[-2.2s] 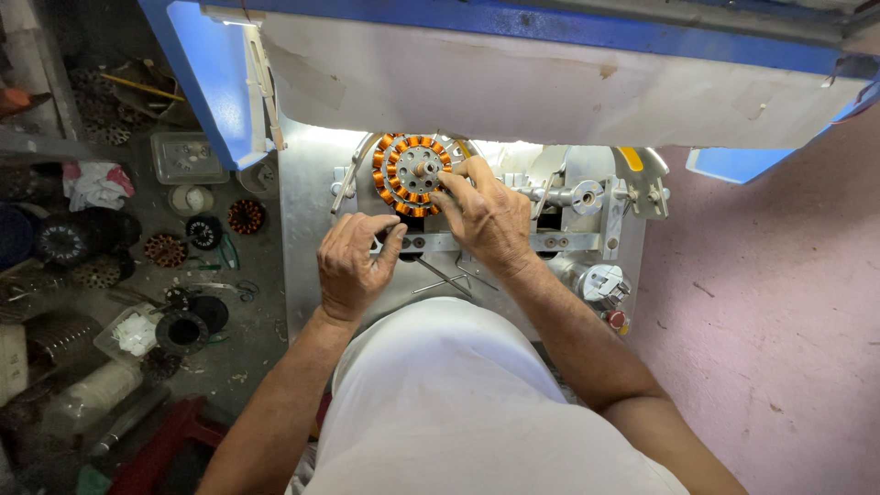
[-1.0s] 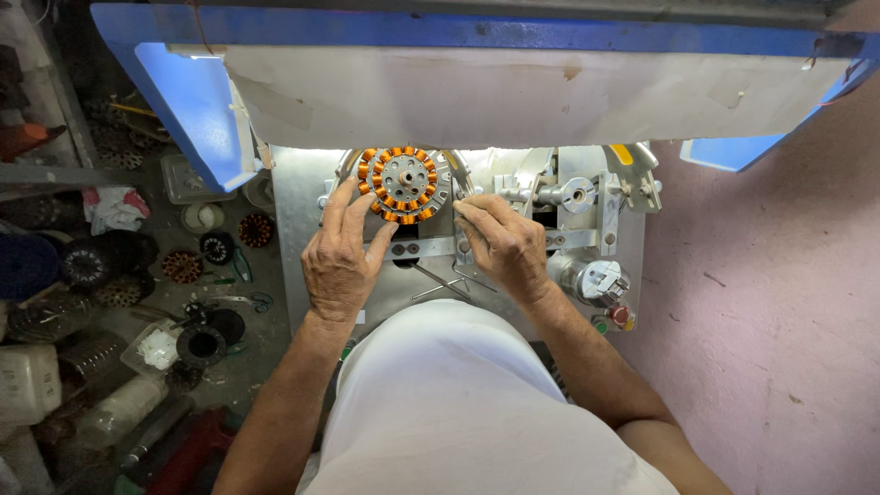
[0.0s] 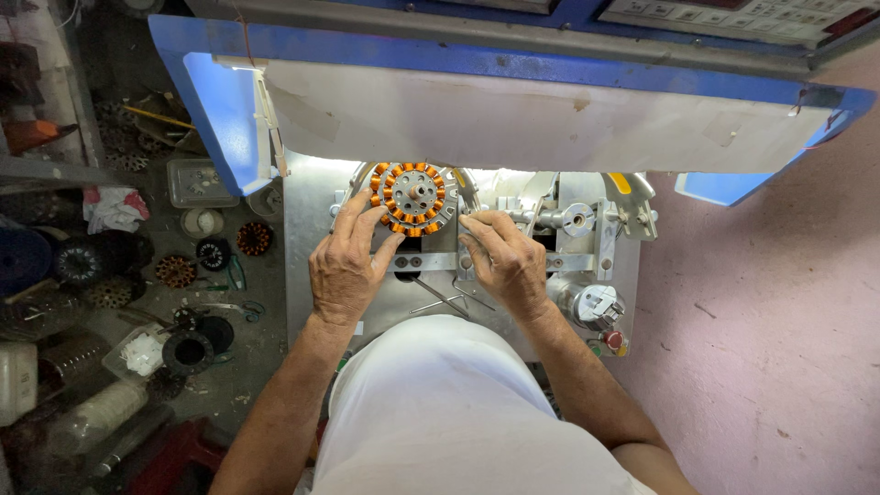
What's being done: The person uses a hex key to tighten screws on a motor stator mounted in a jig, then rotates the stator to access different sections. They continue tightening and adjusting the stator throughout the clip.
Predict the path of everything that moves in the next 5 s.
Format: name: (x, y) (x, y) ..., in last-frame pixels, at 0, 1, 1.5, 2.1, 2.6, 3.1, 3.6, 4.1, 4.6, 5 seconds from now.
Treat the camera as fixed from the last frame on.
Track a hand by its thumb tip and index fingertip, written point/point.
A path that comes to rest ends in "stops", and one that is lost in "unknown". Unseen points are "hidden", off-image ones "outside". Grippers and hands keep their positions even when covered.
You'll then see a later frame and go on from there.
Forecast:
round motor stator with copper windings: (413, 195) (414, 195) (413, 203) (415, 217) (415, 220) (416, 208) (417, 197) stops
left hand: (402, 240)/(382, 210) (401, 244)/(382, 214) (404, 253)/(384, 221) (400, 253)/(382, 225) (395, 255)/(381, 227) (395, 253)/(380, 228) (396, 255)/(380, 228) (396, 256)/(380, 229) (394, 266)/(382, 241) (394, 265)/(382, 240)
right hand: (462, 238)/(462, 221) (460, 238)/(462, 222) (458, 240)/(461, 222) (460, 239)/(461, 221) (459, 239)/(461, 221) (459, 240)/(461, 221) (460, 240)/(461, 223) (457, 241)/(459, 225) (445, 260)/(447, 244) (442, 266)/(444, 250)

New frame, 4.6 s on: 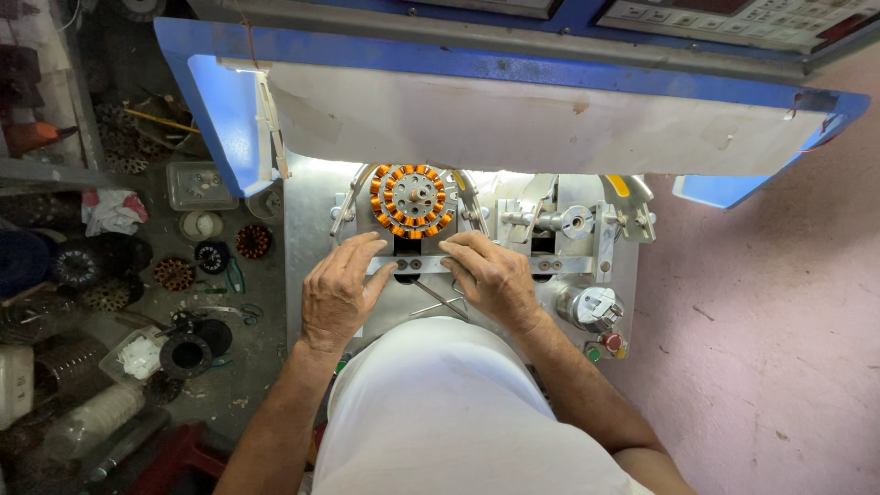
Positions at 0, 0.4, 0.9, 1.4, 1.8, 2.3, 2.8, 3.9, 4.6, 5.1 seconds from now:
left hand: (393, 270)/(380, 245) (392, 269)/(380, 244) (391, 275)/(379, 252) (389, 276)/(377, 253) (394, 273)/(380, 247) (402, 275)/(385, 247) (403, 279)/(388, 250) (383, 302)/(360, 268) (434, 253)/(427, 251) (407, 232)/(408, 219)
right hand: (443, 263)/(444, 247) (440, 269)/(441, 253) (442, 271)/(444, 255) (442, 273)/(443, 257) (443, 276)/(443, 260) (442, 277)/(443, 261) (442, 277)/(443, 261) (484, 234)/(489, 234) (467, 199)/(479, 178) (454, 159)/(455, 157)

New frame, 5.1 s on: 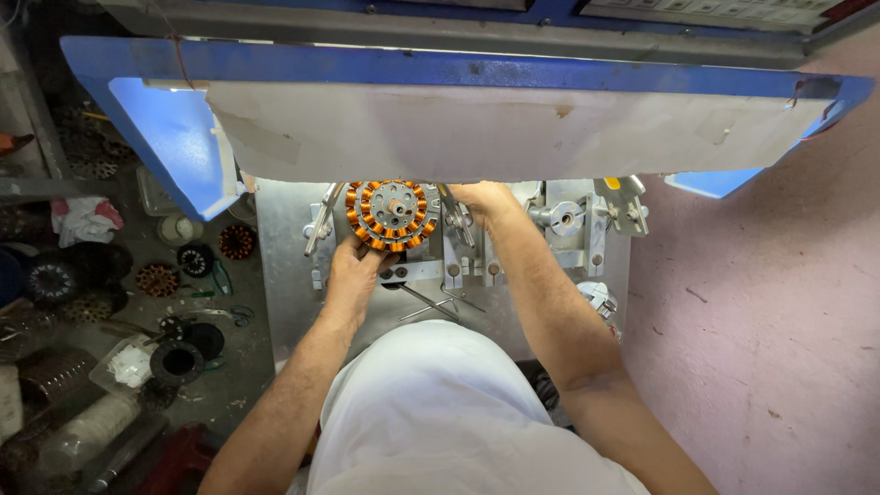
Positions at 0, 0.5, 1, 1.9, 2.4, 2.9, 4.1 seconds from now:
left hand: (384, 243)/(385, 228) (386, 257)/(384, 255) (375, 151)/(373, 140) (362, 114)/(349, 89) (345, 145)/(336, 125) (361, 129)/(349, 106) (431, 280)/(432, 261)
right hand: (432, 164)/(433, 160) (449, 130)/(448, 122) (445, 103)/(444, 96) (446, 113)/(441, 108) (443, 149)/(442, 142) (445, 161)/(442, 153) (437, 178)/(437, 181)

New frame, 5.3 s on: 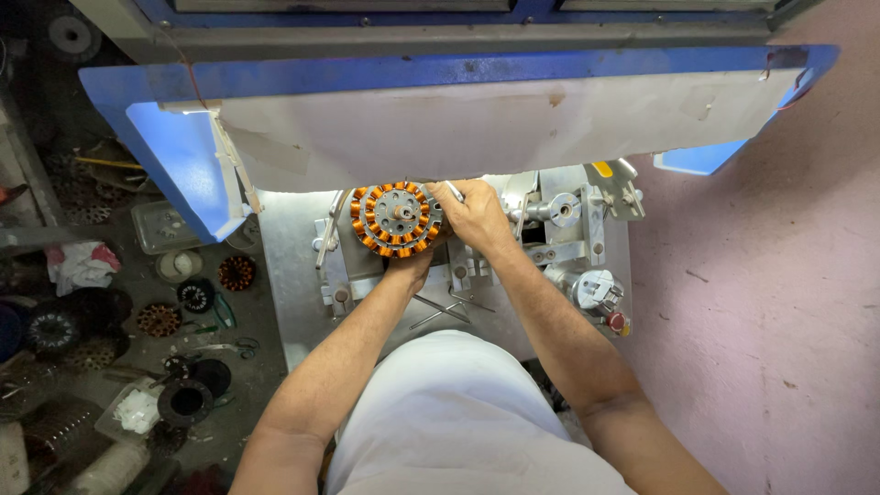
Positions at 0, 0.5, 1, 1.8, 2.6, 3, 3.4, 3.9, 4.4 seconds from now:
large dark L-shaped hex key: (437, 308) (437, 308) (437, 308) (437, 308) (437, 308) (437, 308) (437, 308) (422, 313) (449, 274)
left hand: (450, 234)/(439, 214) (448, 235)/(435, 212) (449, 232)/(436, 212) (429, 222)/(436, 211) (425, 214)/(427, 209) (437, 223)/(448, 223) (420, 217)/(429, 212) (417, 213)/(436, 211) (415, 208)/(428, 211)
right hand: (434, 181)/(436, 198) (426, 186)/(430, 198) (426, 181)/(427, 183) (423, 182)/(438, 181) (478, 181)/(477, 200) (466, 197)/(465, 199) (462, 328)/(466, 323) (441, 334)/(450, 334) (457, 301)/(465, 303)

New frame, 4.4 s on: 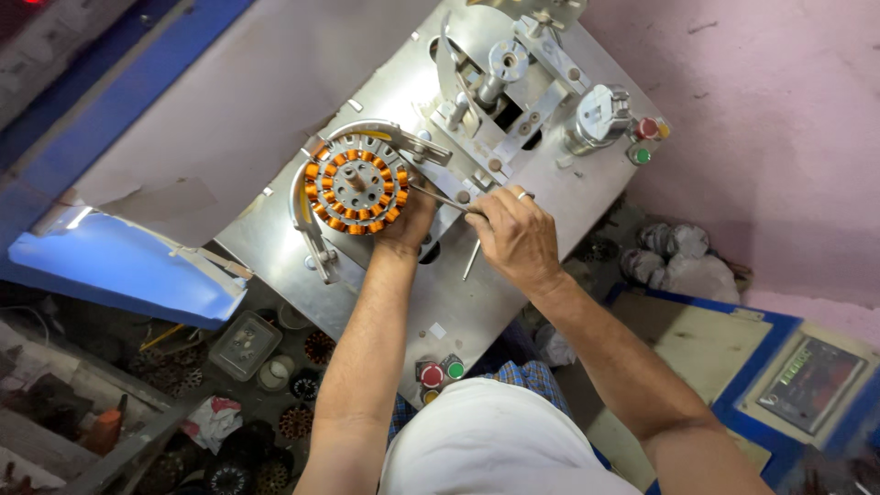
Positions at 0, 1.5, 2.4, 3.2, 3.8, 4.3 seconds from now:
large dark L-shaped hex key: (448, 201) (424, 181) (421, 184) hidden hidden (440, 206)
left hand: (377, 172)/(389, 164) (377, 173)/(398, 147) (392, 168)/(409, 147) (392, 171)/(411, 153) (395, 173)/(412, 156) (389, 178)/(401, 164)
right hand: (467, 217)/(475, 212) (433, 185)/(441, 186) (438, 193)/(438, 193) (430, 190)/(430, 196) (437, 211)/(439, 211) (436, 219)/(444, 234)

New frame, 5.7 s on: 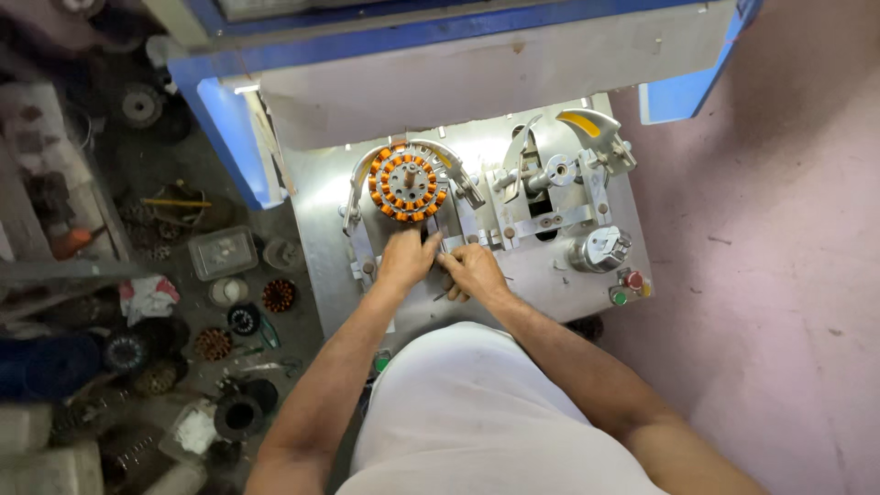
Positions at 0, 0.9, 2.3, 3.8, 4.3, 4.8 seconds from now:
large dark L-shaped hex key: (439, 239) (429, 269) stops
left hand: (439, 234)/(430, 232) (387, 320)/(364, 318) (387, 372)/(355, 344) (386, 288)/(368, 271) (424, 242)/(355, 215) (432, 206)/(354, 186)
right hand: (439, 257)/(442, 275) (433, 164)/(431, 154) (401, 188)/(394, 171) (403, 184)/(400, 174) stops

